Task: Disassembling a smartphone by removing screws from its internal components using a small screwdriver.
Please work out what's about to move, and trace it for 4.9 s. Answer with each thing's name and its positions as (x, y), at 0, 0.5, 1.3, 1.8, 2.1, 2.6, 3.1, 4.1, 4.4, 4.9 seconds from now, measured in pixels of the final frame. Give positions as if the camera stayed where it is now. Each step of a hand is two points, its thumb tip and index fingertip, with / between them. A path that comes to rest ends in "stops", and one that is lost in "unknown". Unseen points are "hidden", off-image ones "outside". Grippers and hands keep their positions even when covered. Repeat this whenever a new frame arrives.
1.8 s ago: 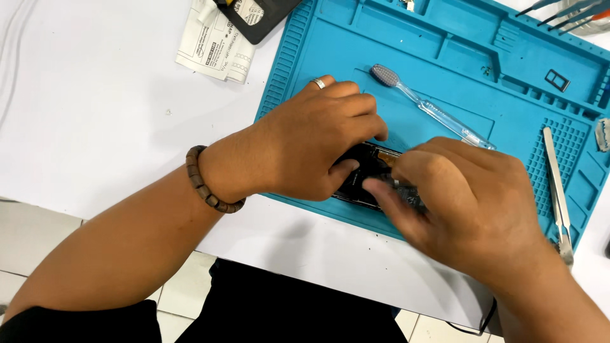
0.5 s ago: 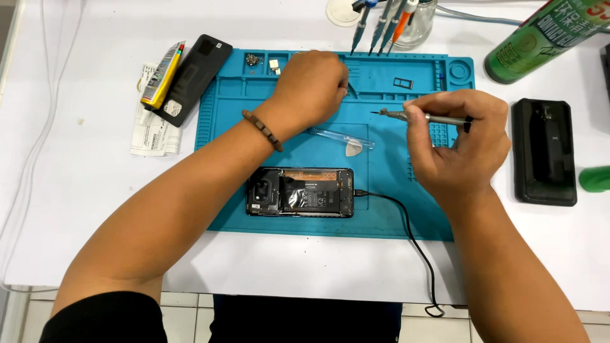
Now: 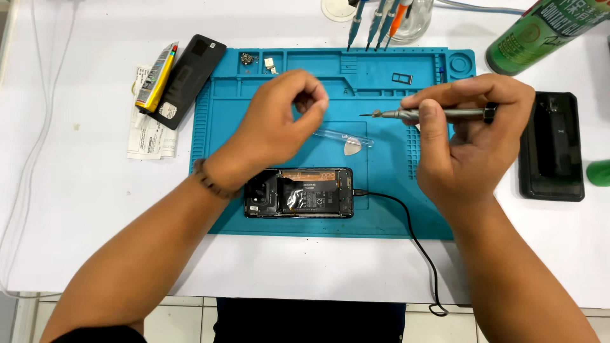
silver precision screwdriver: (436, 114) (395, 158) (395, 172) (360, 198) (354, 199) (352, 200) (358, 197) (352, 201) (358, 194) (348, 199)
left hand: (321, 103)/(322, 109) (300, 176)/(289, 168) (299, 178)/(291, 155) (311, 181)/(296, 163) (313, 183)/(300, 167) (314, 182)/(302, 166) (309, 182)/(301, 165) (311, 184)/(304, 165) (306, 182)/(301, 163) (306, 181)/(303, 166)
right hand: (431, 98)/(462, 93) (393, 153)/(431, 138) (404, 158)/(430, 150) (333, 183)/(335, 179) (329, 181)/(333, 182) (337, 175)/(336, 186) (336, 181)/(333, 184) (337, 179)/(329, 186) (341, 184)/(329, 187) (331, 175)/(330, 184)

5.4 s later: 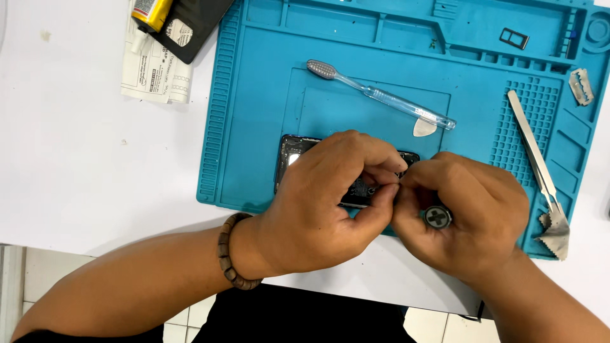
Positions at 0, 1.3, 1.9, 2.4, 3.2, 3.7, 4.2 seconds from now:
silver precision screwdriver: (437, 216) (449, 220) (522, 161) (573, 124) (467, 239) (427, 236) (424, 242)
left hand: (389, 185)/(397, 170) (386, 188)/(397, 172) (366, 170)/(380, 141) (357, 128)/(364, 105) (304, 248)/(295, 216) (301, 242)/(289, 216) (303, 228)/(294, 205)
right hand: (414, 179)/(411, 188) (420, 186)/(412, 191) (495, 145)/(481, 153) (544, 95)/(559, 75) (453, 229)/(563, 198) (407, 219)/(496, 209) (396, 235)/(469, 233)

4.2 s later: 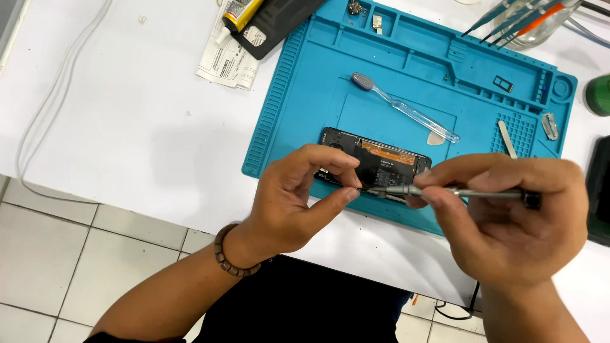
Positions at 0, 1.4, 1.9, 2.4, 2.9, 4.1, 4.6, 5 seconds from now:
silver precision screwdriver: (456, 192) (385, 178) (377, 186) (374, 184) (367, 182) (354, 179) (443, 185) (580, 137)
left hand: (352, 190)/(354, 165) (331, 178)/(330, 182) (327, 178)/(330, 182) (329, 177)/(330, 181) (332, 175)/(332, 183) (334, 181)/(335, 182) (344, 163)/(346, 156) (442, 69)/(436, 70)
right hand: (433, 191)/(491, 181) (365, 176)/(387, 165) (346, 188)/(381, 175) (344, 192)/(379, 171) (362, 187)/(374, 173) (349, 181)/(368, 184) (407, 186)/(412, 181) (565, 117)/outside

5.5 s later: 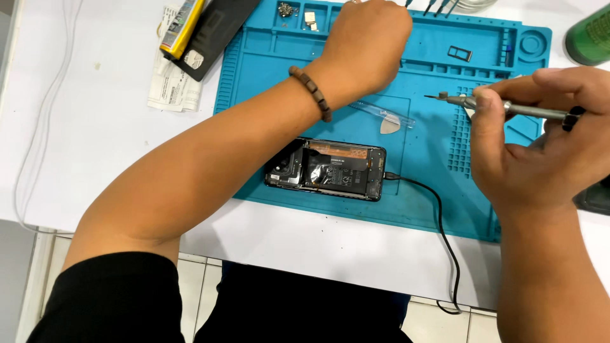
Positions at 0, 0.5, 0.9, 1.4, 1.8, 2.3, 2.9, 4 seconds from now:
silver precision screwdriver: (507, 108) (500, 106) (503, 105) (498, 102) (354, 103) (304, 103) (295, 111) (262, 120)
left hand: (369, 44)/(380, 57) (380, 50)/(392, 47) (380, 42)/(390, 42) (363, 46)/(358, 42) (245, 124)/(241, 96) (237, 117)/(237, 96) (257, 126)/(255, 115) (241, 132)/(260, 111)
right hand: (483, 85)/(536, 76) (477, 83)/(529, 76) (480, 83)/(532, 72) (498, 80)/(548, 66) (338, 109)/(382, 75) (299, 110)/(335, 76) (280, 123)/(309, 96) (261, 127)/(262, 111)

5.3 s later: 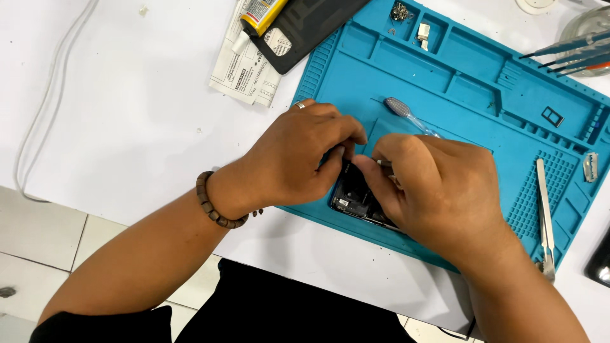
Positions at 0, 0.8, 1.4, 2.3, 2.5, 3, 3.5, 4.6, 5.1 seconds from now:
silver precision screwdriver: (389, 171) (385, 169) (378, 170) outside outside outside outside outside (546, 217)
opened black smartphone with exposed battery: (383, 197) (383, 197) (383, 198) (392, 201) (391, 200) (432, 211) stops
left hand: (339, 152)/(359, 144) (340, 151)/(359, 145) (340, 153)/(359, 147) (368, 245)/(418, 186) (376, 230)/(426, 188) (424, 236)/(477, 201) (490, 103)/(477, 112) (493, 148)/(518, 128) (427, 178)/(435, 151)
right hand: (361, 157)/(389, 158) (359, 158)/(386, 157) (364, 152)/(386, 165) outside outside outside outside outside (527, 210)/(605, 228)

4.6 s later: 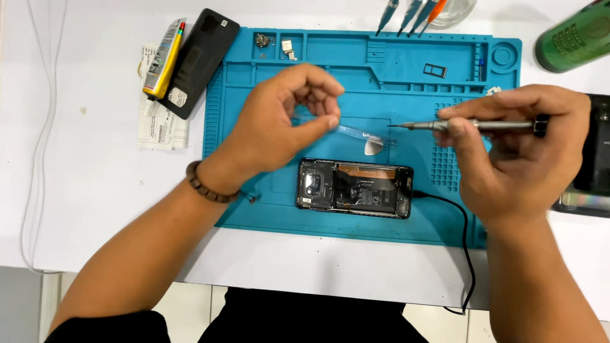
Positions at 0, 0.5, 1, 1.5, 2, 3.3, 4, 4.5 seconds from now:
silver precision screwdriver: (472, 126) (370, 161) (363, 163) (345, 172) (329, 164) (320, 172) (326, 173) (325, 176)
left hand: (339, 119)/(340, 96) (282, 162)/(280, 138) (279, 163)/(278, 137) (280, 158)/(278, 135) (303, 178)/(316, 152) (291, 167)/(299, 165) (295, 171)/(301, 166) (295, 172)/(302, 166)
right hand: (463, 111)/(505, 100) (359, 161)/(407, 154) (352, 165)/(402, 155) (338, 184)/(379, 184) (325, 169)/(333, 157) (299, 171)/(322, 167) (307, 161)/(327, 167) (305, 171)/(313, 154)

